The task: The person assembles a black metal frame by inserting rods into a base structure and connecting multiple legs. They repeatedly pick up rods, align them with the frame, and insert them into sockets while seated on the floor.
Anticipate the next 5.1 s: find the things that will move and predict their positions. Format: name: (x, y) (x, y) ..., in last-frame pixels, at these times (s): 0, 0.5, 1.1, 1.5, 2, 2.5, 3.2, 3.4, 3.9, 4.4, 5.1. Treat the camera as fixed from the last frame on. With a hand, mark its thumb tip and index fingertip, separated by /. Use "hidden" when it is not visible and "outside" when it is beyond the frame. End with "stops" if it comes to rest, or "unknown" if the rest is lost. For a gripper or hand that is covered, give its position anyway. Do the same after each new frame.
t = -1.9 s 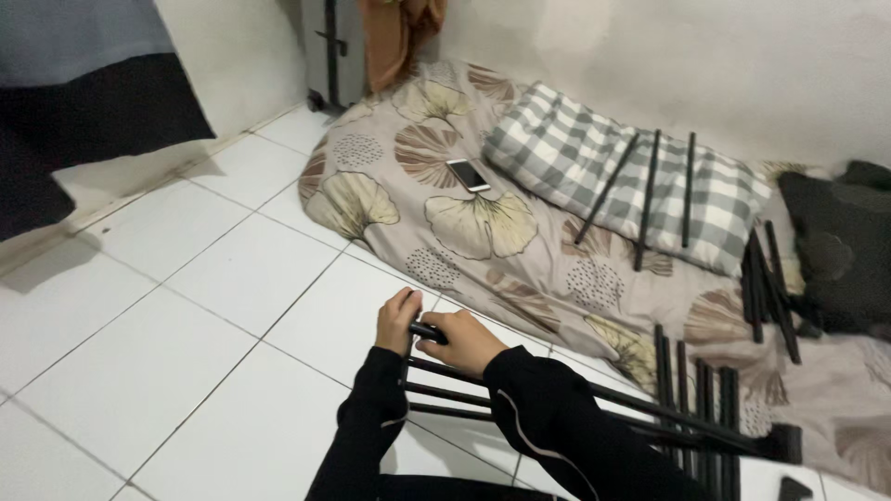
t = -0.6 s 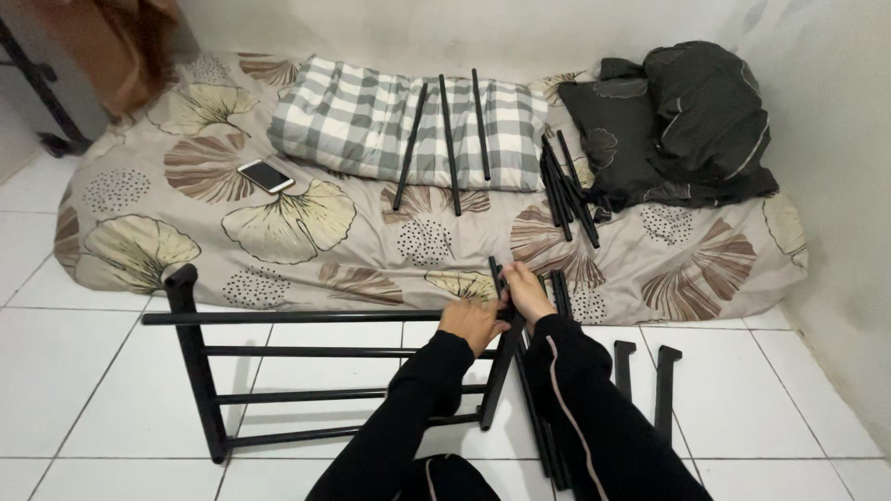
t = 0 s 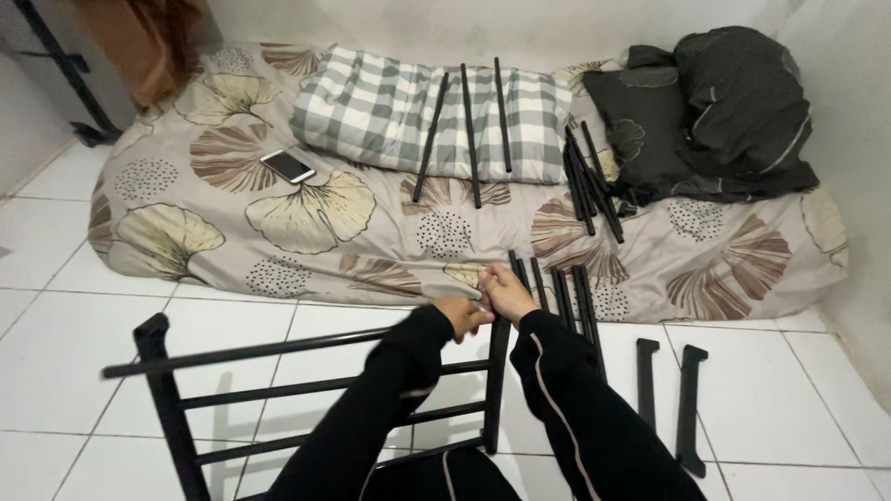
black plastic side bracket: (173, 417) (152, 423) (121, 426) (121, 426) (121, 426) (121, 426) (221, 284) (179, 354) outside hidden (114, 390)
black plastic side bracket: (497, 369) (491, 370) (493, 376) (482, 385) (475, 365) (478, 354) (493, 331) (487, 281) (487, 280) (525, 298) (514, 355)
black metal rod: (285, 348) (246, 419) (430, 214) (459, 292) (532, 284) (533, 318) (535, 333) (535, 333) hidden hidden hidden
black metal rod: (466, 445) (232, 500) (225, 484) hidden hidden hidden hidden (447, 413) (429, 470) (420, 477) (336, 451)
black metal rod: (313, 438) (283, 440) (393, 418) hidden hidden hidden (465, 375) (447, 369) (426, 406) (326, 460) (335, 417)
black metal rod: (327, 385) (307, 388) (273, 427) (273, 427) (312, 387) (392, 363) (334, 348) (325, 352) (229, 464) (267, 487) (234, 440)
left hand: (494, 319)/(473, 335) (484, 327)/(448, 353) (431, 153)/(444, 179) (415, 202)/(447, 196) (486, 381)/(466, 367) (482, 388)/(464, 366) (497, 351)/(485, 334) (496, 323)/(482, 310) (493, 306)/(480, 304) (529, 334)/(513, 320) (167, 301)/(175, 307)
right hand: (481, 274)/(482, 283) (484, 274)/(483, 274) (496, 270)/(483, 256) (472, 336)/(465, 329) (550, 248)/(523, 262) (527, 332)/(533, 304) (509, 297)/(474, 302) (501, 278)/(483, 293) (491, 258)/(497, 278) (548, 294)/(550, 288) (547, 332)/(552, 341)

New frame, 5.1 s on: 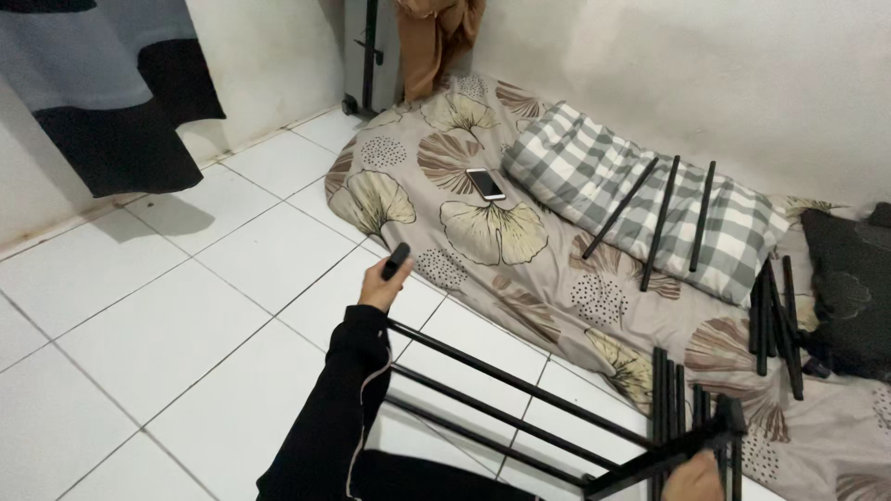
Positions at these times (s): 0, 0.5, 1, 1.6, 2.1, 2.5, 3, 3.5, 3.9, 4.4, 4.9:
black plastic side bracket: (381, 306) (440, 266) (440, 254) (439, 271) (440, 260) (428, 262) (430, 236) (464, 234) (462, 251) (450, 261) (455, 267)
black plastic side bracket: (665, 454) hidden hidden (748, 482) (725, 480) (749, 485) (661, 480) (462, 431) hidden hidden hidden
black metal rod: (480, 443) hidden hidden (449, 430) (437, 429) (433, 440) (427, 410) (397, 372) (399, 402) (424, 411) (427, 420)
black metal rod: (494, 415) (451, 389) (439, 417) (458, 388) (453, 384) (455, 395) (448, 369) (443, 352) (449, 375) (461, 378) (464, 384)
black metal rod: (522, 385) (530, 396) (543, 404) (567, 410) (552, 397) (561, 405) (521, 360) (537, 318) (534, 349) (543, 352) (548, 360)
left hand: (410, 261)/(406, 267) (469, 271)/(461, 274) (465, 252)/(455, 256) (466, 281)/(457, 266) (460, 259)/(445, 264) (449, 258)/(431, 264) (469, 238)/(454, 221) (503, 249)/(480, 244) (494, 259)/(464, 252) (479, 261)/(456, 266) (479, 268)/(461, 272)
right hand: (718, 451)/(712, 463) (435, 334)/(446, 313) (423, 318)/(428, 310) (424, 311)/(430, 304) (425, 303)/(438, 302) (417, 305)/(422, 300) (420, 266)/(427, 264) (483, 250)/(483, 256) (475, 260)/(482, 263) (462, 269)/(473, 268) (461, 273)/(472, 271)

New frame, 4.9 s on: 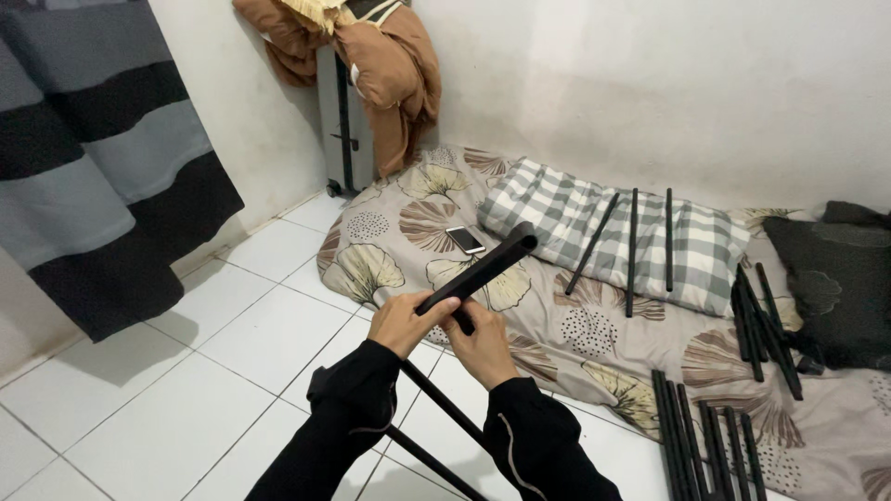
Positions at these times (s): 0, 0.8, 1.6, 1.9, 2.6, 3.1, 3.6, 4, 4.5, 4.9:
black plastic side bracket: (429, 306) (431, 295) (441, 275) (452, 265) (373, 270) (475, 230) (390, 358) (358, 381) (321, 408) (294, 427)
black plastic side bracket: hidden (595, 484) (555, 421) (558, 431) (486, 438) (494, 421) (502, 365) (558, 357) (587, 376) (601, 443)
black metal rod: (434, 463) (442, 440) (468, 396) (465, 374) (474, 389) (544, 375) (540, 397) (480, 385) (432, 397) (438, 394)
black metal rod: (459, 417) (496, 404) (481, 351) (491, 347) (431, 346) (494, 384) (469, 393) (501, 412) (484, 462) (457, 456)
black metal rod: (498, 365) (535, 348) (503, 336) (515, 333) (429, 306) (485, 363) (442, 351) (475, 403) (469, 466) (459, 435)
left hand: (455, 305)/(443, 313) (407, 346)/(389, 347) (436, 295)/(432, 275) (434, 281)/(435, 265) (373, 291)/(365, 276) (509, 289)/(501, 257) (445, 478)/(440, 449) (487, 486)/(457, 440) (425, 389)/(451, 393) (409, 376)/(431, 392)
right hand: (439, 312)/(451, 310) (529, 341)/(532, 330) (424, 339)/(427, 305) (426, 320)/(440, 313) (451, 323)/(453, 310) (559, 281)/(551, 280) (510, 379)/(510, 380) (349, 431)/(370, 397) (564, 358)/(585, 353) (619, 403)/(624, 399)

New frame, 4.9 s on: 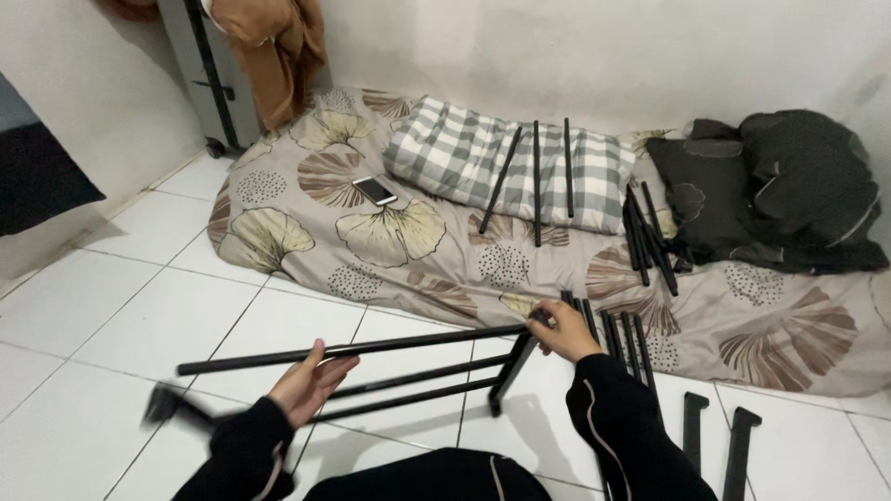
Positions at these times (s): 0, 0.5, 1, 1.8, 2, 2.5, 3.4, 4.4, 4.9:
black plastic side bracket: (195, 417) (208, 390) (203, 395) (196, 407) (191, 410) (187, 390) (201, 355) (232, 329) (233, 364)
black plastic side bracket: (515, 362) (514, 359) (508, 365) (506, 375) (503, 372) (496, 364) (499, 343) (493, 383) (519, 378)
black metal rod: (355, 349) (351, 333) (333, 340) (334, 347) (323, 353) (320, 352) (507, 294) (580, 380) (584, 391)
black metal rod: (383, 404) (355, 392) (346, 399) (349, 404) (338, 404) (336, 392) (348, 359) (352, 356) (357, 372)
black metal rod: (383, 384) (347, 373) (342, 378) (341, 389) (330, 391) (327, 380) (346, 386) (358, 390) (366, 403)
left hand: (320, 338)/(349, 349) (515, 337)/(508, 321) (528, 330)/(512, 332) (518, 353)/(516, 330) (518, 351)/(513, 343) (508, 343)/(509, 328) (571, 405)/(571, 399) (489, 385)/(478, 371) (514, 389)/(499, 379)
right hand: (527, 324)/(532, 318) (522, 314)/(528, 309) (521, 306)/(526, 310) (527, 315)/(531, 316) (527, 317)/(529, 317) (515, 317)/(515, 319) (524, 323)/(518, 306) (591, 415)/(575, 405) (512, 327)/(522, 316)

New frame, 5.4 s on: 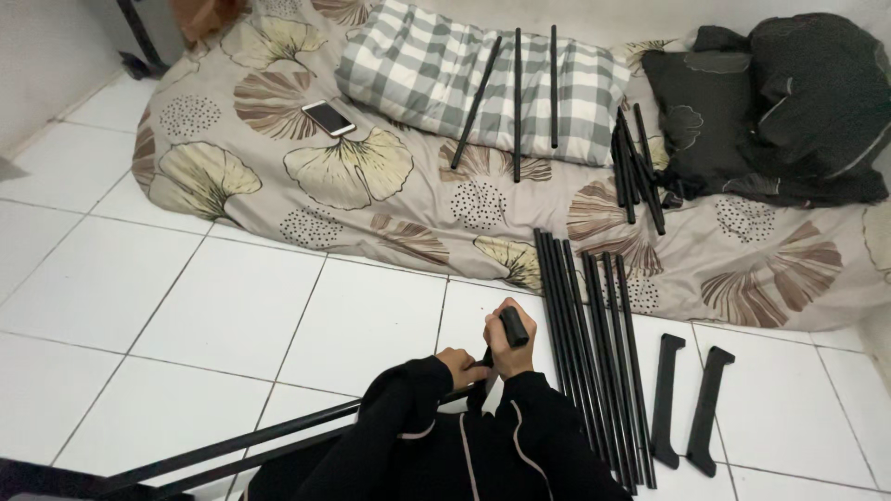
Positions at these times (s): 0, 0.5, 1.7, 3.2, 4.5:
black plastic side bracket: (70, 484) outside (242, 286) (241, 254) (151, 363)
black plastic side bracket: (497, 355) (493, 358) (556, 287) (496, 278) (502, 341)
black metal rod: (285, 427) (279, 440) (394, 320) (364, 304) (313, 361)
black metal rod: (292, 447) (287, 461) (404, 374) (367, 314) (317, 377)
left hand: (490, 373)/(469, 377) (482, 375)/(459, 373) (234, 260)/(227, 293) (235, 269)/(207, 254) (496, 350)/(486, 334)
right hand: (490, 316)/(495, 327) (490, 311)/(495, 325) (543, 258)/(589, 242) (258, 352)/(252, 335) (499, 285)/(504, 302)

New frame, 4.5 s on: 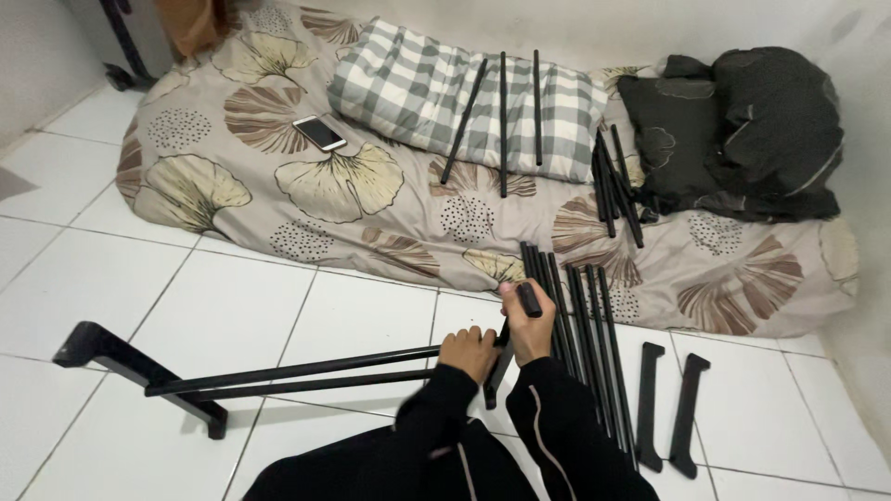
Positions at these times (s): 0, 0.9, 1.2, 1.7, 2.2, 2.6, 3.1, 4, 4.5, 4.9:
black plastic side bracket: (150, 376) (164, 421) (215, 337) (175, 281) (175, 281) (175, 281) (175, 281) (232, 382) (240, 399) (225, 381)
black plastic side bracket: (508, 341) (533, 343) (553, 330) (470, 361) (474, 364) (472, 344) (496, 292) (494, 208) (484, 256) (691, 166)
black metal rod: (320, 367) (310, 421) (334, 358) (463, 270) (548, 267) (583, 253) (533, 290) (542, 332) (552, 386) (552, 386)
black metal rod: (327, 383) (352, 405) (391, 358) (322, 352) (322, 352) (323, 331) (349, 315) (382, 350) (381, 389) (364, 315)
left hand: (499, 351)/(488, 335) (504, 354)/(492, 352) (502, 316)/(481, 315) (498, 237)/(490, 251) (472, 327)/(475, 319) (473, 384)/(463, 356) (505, 325)/(483, 288) (499, 283)/(477, 281) (494, 321)/(468, 337) (422, 268)/(417, 278)
right hand: (505, 287)/(509, 303) (531, 271)/(536, 290) (558, 261)/(559, 275) (470, 328)/(474, 299) (569, 241)/(560, 241) (579, 207)/(588, 204) (526, 286)/(523, 272) (497, 237)/(522, 238) (501, 305)/(508, 289) (646, 246)/(646, 224)

